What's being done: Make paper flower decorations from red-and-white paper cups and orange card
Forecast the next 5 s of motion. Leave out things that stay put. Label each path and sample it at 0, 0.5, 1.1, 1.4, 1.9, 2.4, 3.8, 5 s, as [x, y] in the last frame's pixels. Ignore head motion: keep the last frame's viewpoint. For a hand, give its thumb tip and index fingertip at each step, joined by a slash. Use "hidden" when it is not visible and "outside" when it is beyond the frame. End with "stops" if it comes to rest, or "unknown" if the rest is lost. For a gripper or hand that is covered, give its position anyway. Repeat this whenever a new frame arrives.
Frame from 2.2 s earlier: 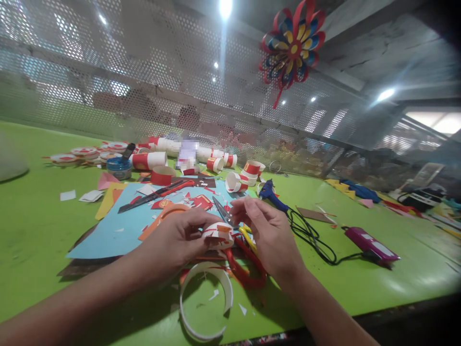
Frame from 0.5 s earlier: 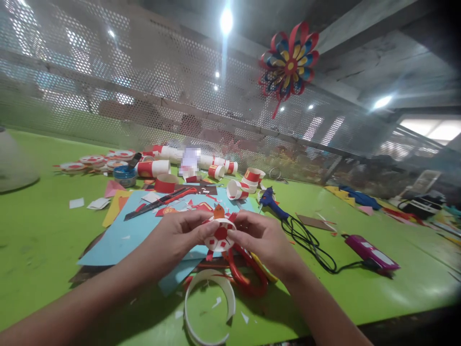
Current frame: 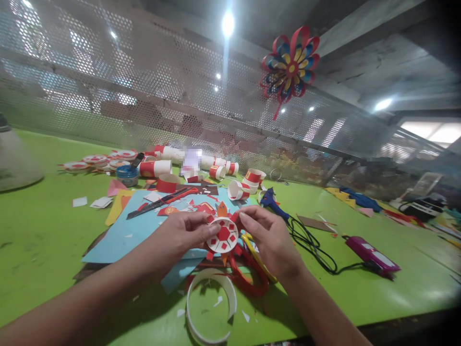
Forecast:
red-and-white paper flower with orange petals: [223, 235] [224, 240] [219, 235] [219, 234] [221, 231] [220, 229] [218, 223] [218, 221]
left hand: [222, 227]/[225, 233] [226, 232]/[221, 241] [214, 214]/[225, 225] [214, 215]/[224, 226] [211, 210]/[213, 202] [216, 217]/[221, 229] [212, 208]/[225, 217] [212, 211]/[222, 218]
right hand: [241, 220]/[236, 218] [238, 219]/[237, 225] [227, 226]/[226, 232] [229, 226]/[228, 233] [228, 222]/[227, 229] [231, 220]/[231, 206] [227, 229]/[223, 237] [210, 239]/[213, 223]

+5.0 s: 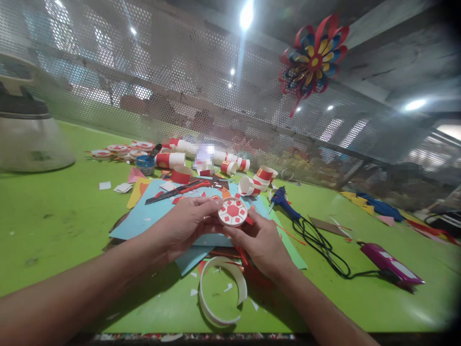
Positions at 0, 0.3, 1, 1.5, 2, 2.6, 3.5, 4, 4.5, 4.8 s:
red-and-white paper flower with orange petals: [233, 211] [232, 212] [227, 217] [222, 198] [227, 203] [226, 206] [225, 206] [225, 207] [226, 213] [226, 214]
left hand: [228, 201]/[237, 209] [228, 201]/[235, 209] [225, 205]/[228, 213] [220, 188]/[222, 195] [224, 194]/[226, 196] [224, 195]/[228, 196] [224, 196]/[228, 197] [223, 197]/[225, 203] [224, 202]/[226, 206] [227, 203]/[225, 205]
right hand: [225, 228]/[227, 214] [224, 228]/[232, 222] [248, 205]/[241, 225] [235, 223]/[232, 239] [229, 222]/[230, 233] [228, 227]/[229, 234] [228, 229]/[231, 236] [236, 219]/[236, 235] [248, 205]/[241, 220] [245, 208]/[240, 211]

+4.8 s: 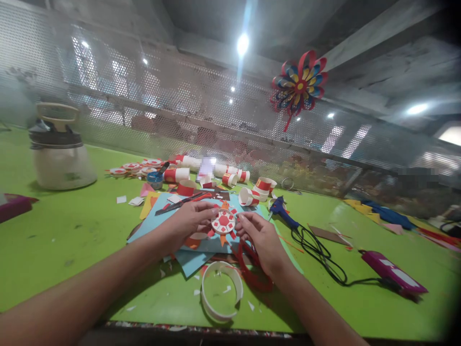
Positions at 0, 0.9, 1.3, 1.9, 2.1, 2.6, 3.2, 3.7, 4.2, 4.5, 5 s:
red-and-white paper flower with orange petals: [224, 222] [227, 226] [225, 229] [225, 229] [225, 229] [221, 223] [222, 228] [233, 222] [235, 226] stops
left hand: [224, 212]/[223, 214] [225, 214]/[225, 217] [222, 216]/[225, 219] [223, 217]/[222, 216] [223, 218]/[222, 217] [218, 214]/[221, 215] [223, 218]/[224, 220] [227, 216]/[231, 206] [229, 231]/[240, 222] [226, 233]/[240, 223] [228, 232]/[240, 217]
right hand: [240, 217]/[237, 220] [235, 220]/[233, 233] [232, 222]/[231, 241] [232, 220]/[231, 239] [232, 220]/[232, 241] [232, 240]/[227, 219] [232, 242]/[227, 228] [236, 233]/[235, 220] [240, 234]/[237, 219] stops

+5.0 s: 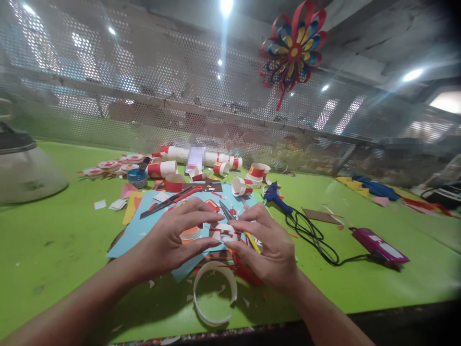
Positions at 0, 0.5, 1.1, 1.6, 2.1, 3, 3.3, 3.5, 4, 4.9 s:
red-and-white paper flower with orange petals: [225, 234] [223, 236] [226, 229] [226, 223] [222, 221] [213, 210] [220, 218] [222, 221] [224, 220] [213, 209]
left hand: [215, 238]/[227, 220] [212, 238]/[225, 228] [215, 235]/[227, 223] [212, 238]/[224, 205] [195, 196]/[202, 210] [204, 206]/[207, 212] [210, 214]/[214, 213] [214, 218]/[217, 218] [216, 220]/[221, 215] [201, 208]/[201, 212]
right hand: [231, 242]/[228, 227] [231, 244]/[227, 228] [234, 241]/[233, 222] [239, 237]/[234, 226] [236, 240]/[231, 228] [245, 217]/[239, 217] [235, 219]/[230, 231] [234, 219]/[231, 231] [235, 217]/[231, 232] [236, 213]/[230, 228]

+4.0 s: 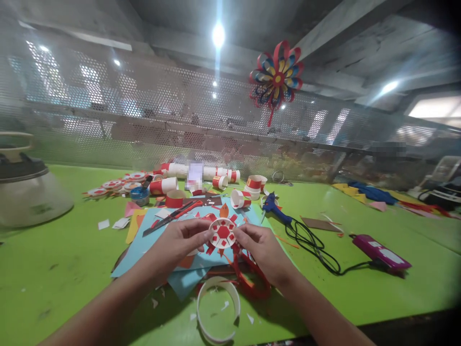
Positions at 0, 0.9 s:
red-and-white paper flower with orange petals: [223, 233] [213, 223]
left hand: [216, 234]/[221, 228] [201, 223]/[202, 226]

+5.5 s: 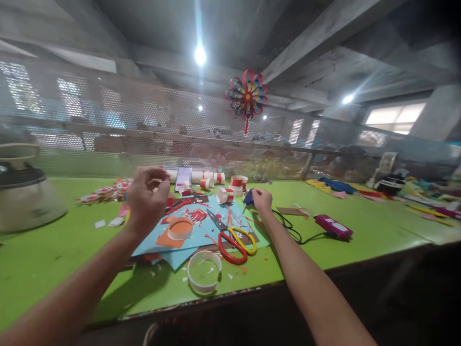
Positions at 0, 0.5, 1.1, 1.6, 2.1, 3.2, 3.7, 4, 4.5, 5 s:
cut-up white paper cup piece: [184, 190] [184, 190] [184, 190] [193, 179] [173, 194] [176, 197] hidden hidden hidden hidden
small red-and-white cut paper cup: [207, 184] [207, 184] hidden hidden hidden [197, 171] [178, 189] [176, 194] [179, 199] [179, 199]
left hand: [164, 179]/[161, 172] [173, 198]/[178, 195] [198, 225]/[206, 225] [190, 212]/[196, 208] [166, 191]/[174, 191] [178, 191]/[174, 190] [188, 198]/[186, 190] stops
right hand: [250, 189]/[252, 186] [226, 176]/[229, 173] [186, 178]/[188, 175] [189, 173]/[190, 172] [176, 184]/[170, 180] [198, 166]/[200, 165] [185, 191]/[180, 193] [186, 192]/[179, 192] [213, 174]/[212, 181] [218, 182]/[219, 179]

